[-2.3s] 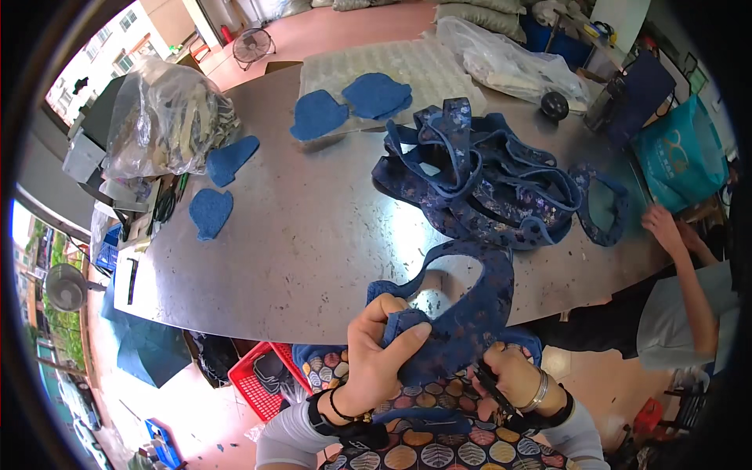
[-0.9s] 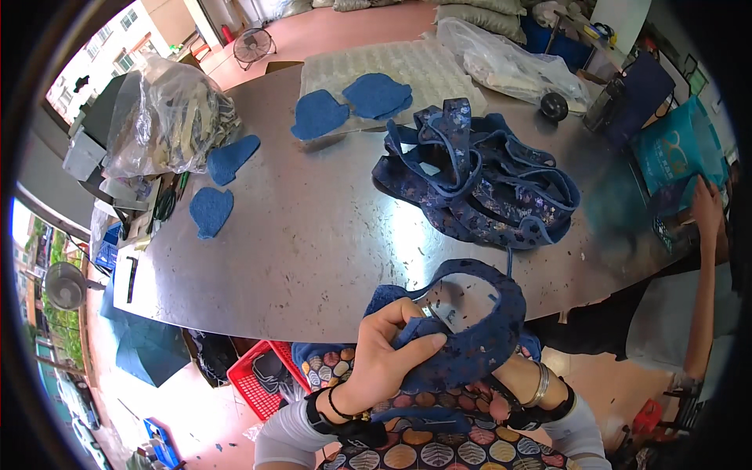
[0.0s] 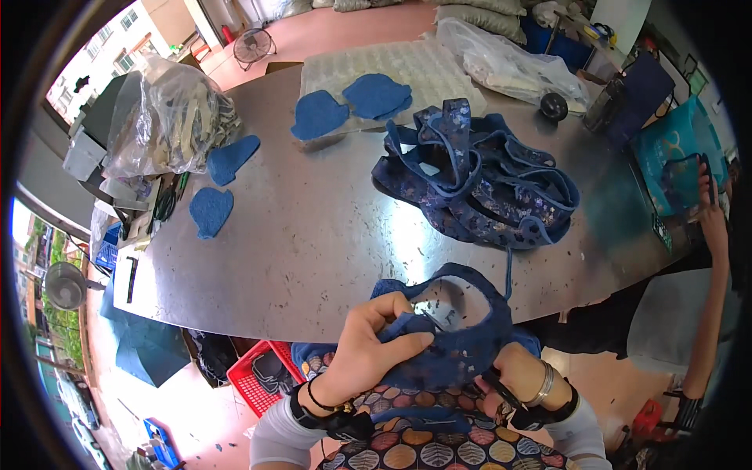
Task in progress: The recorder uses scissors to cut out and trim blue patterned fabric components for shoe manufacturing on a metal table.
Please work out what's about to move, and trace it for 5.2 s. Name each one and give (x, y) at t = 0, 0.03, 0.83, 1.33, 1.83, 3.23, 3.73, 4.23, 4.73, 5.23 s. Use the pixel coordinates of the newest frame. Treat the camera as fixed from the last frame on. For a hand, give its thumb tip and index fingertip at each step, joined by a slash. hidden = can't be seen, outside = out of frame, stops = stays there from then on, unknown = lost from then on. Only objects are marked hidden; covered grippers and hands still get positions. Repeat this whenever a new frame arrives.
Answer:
blue floral fabric shoe upper: (456, 343) (456, 343) (402, 320) (395, 341) (412, 329) (391, 303) (391, 300) (397, 317) (397, 301) (400, 301)
black-handled scissors: (493, 380) (493, 379) (468, 314) (470, 345) (458, 350) (470, 347) stops
left hand: (428, 337)/(412, 333) (427, 336)/(410, 333) (334, 339)/(340, 342) (396, 323)/(398, 306) (414, 310)/(407, 292) (412, 306)/(401, 263) (412, 304)/(406, 264) (407, 297)/(406, 269) (412, 303)/(413, 262) (419, 307)/(419, 269)
right hand: (476, 393)/(467, 371) (478, 397)/(469, 373) (425, 356)/(447, 331) (468, 393)/(447, 358) (458, 346)/(440, 361) (477, 395)/(456, 353) (481, 401)/(471, 361) stops

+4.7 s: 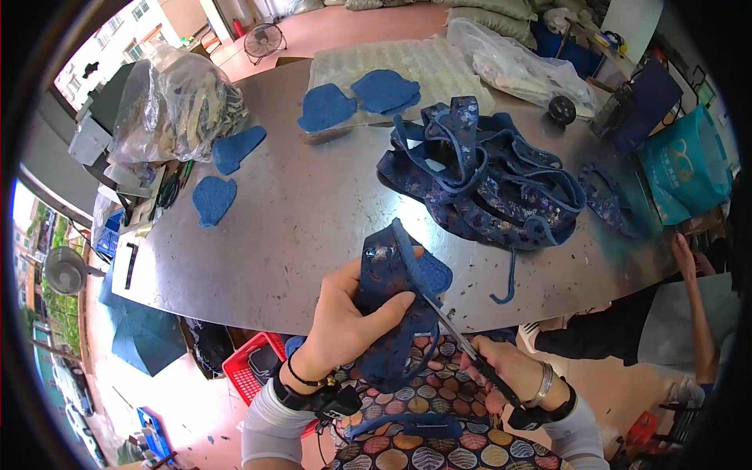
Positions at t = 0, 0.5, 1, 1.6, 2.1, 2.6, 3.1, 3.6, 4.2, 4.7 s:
blue floral fabric shoe upper: (395, 294) (398, 294) (399, 292) (408, 298) (411, 298) (419, 299) (421, 310) (432, 320) stops
left hand: (410, 296)/(413, 254) (417, 300)/(419, 261) (418, 297)/(420, 261) (419, 304)/(417, 266) (425, 304)/(418, 260) (432, 310)/(423, 260) (410, 293)/(415, 260) (428, 307)/(418, 252) (425, 306)/(416, 256) (417, 289)/(413, 252)
right hand: (479, 410)/(467, 359) (478, 405)/(467, 363) (482, 403)/(467, 367) (454, 395)/(458, 365) (470, 406)/(459, 364) (471, 407)/(458, 364) (464, 363)/(464, 368) (453, 393)/(458, 365) (469, 416)/(455, 347) (462, 337)/(452, 364)

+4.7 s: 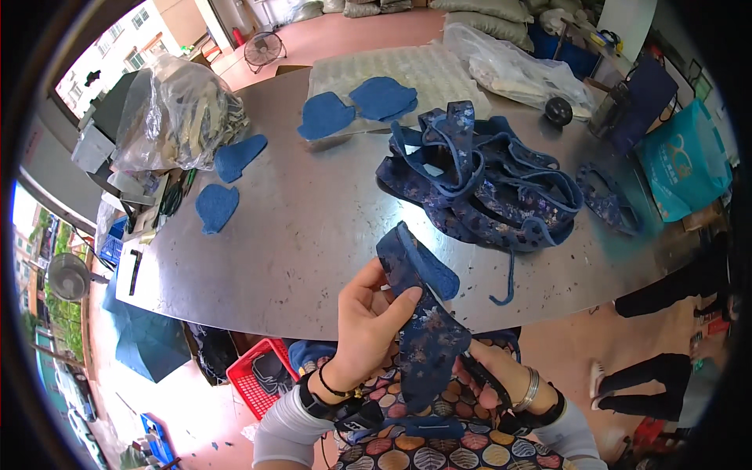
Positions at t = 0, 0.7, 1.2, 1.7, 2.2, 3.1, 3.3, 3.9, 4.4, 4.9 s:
left hand: (416, 290)/(411, 254) (425, 306)/(402, 243) (429, 309)/(408, 246) (428, 310)/(406, 246) (417, 285)/(416, 248) unknown
right hand: (462, 338)/(453, 365) (463, 346)/(450, 366) (461, 418)/(447, 349) (462, 402)/(448, 357) (458, 400)/(454, 356) (455, 387)/(450, 358) (452, 371)/(443, 355) (460, 407)/(451, 360) (467, 399)/(446, 358) (453, 397)/(444, 361)

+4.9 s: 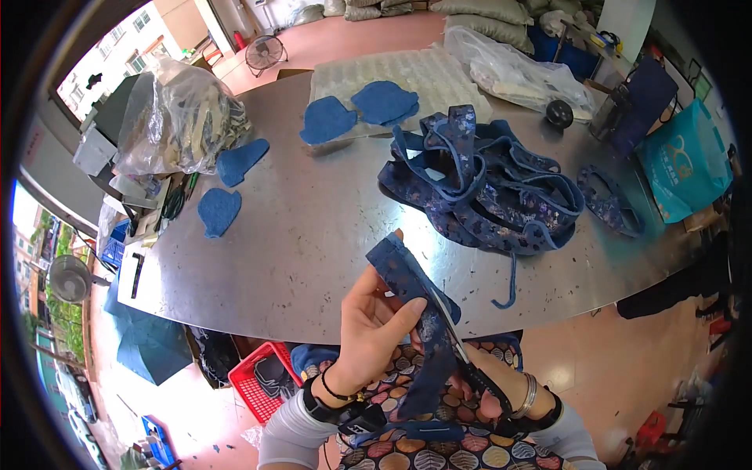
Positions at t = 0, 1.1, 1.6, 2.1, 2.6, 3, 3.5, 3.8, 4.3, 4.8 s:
left hand: (421, 305)/(398, 242) (420, 296)/(397, 237) (406, 286)/(390, 234) (419, 300)/(400, 238) (416, 300)/(399, 238) (402, 283)/(403, 245) (425, 308)/(427, 259) (424, 306)/(425, 256) (422, 304)/(424, 255) (419, 292)/(414, 249)
right hand: (455, 400)/(446, 364) (461, 385)/(454, 364) (460, 355)/(447, 370) (467, 336)/(428, 352) (463, 358)/(431, 351) (459, 353)/(432, 354) (460, 365)/(436, 348) (483, 355)/(437, 347) (467, 355)/(431, 347) (473, 416)/(443, 351)

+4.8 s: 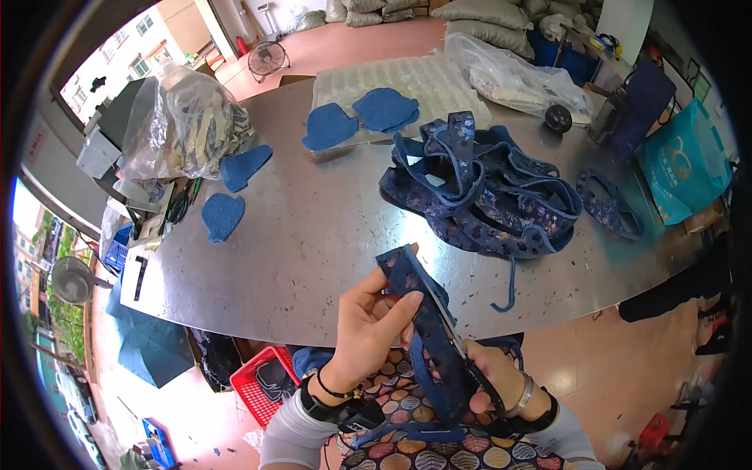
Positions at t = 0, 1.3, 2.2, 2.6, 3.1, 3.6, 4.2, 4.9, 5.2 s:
left hand: (417, 295)/(413, 253) (422, 309)/(423, 259) (415, 301)/(414, 258) (416, 302)/(416, 257) (413, 299)/(423, 261) (411, 290)/(414, 272) (409, 300)/(401, 269) (423, 309)/(415, 273) (423, 310)/(415, 274)
right hand: (471, 416)/(441, 353) (487, 373)/(444, 362) (456, 365)/(446, 368) (470, 415)/(450, 362) (477, 411)/(453, 357) (455, 383)/(439, 361) (465, 404)/(436, 360) (472, 414)/(440, 358) (477, 414)/(434, 351)

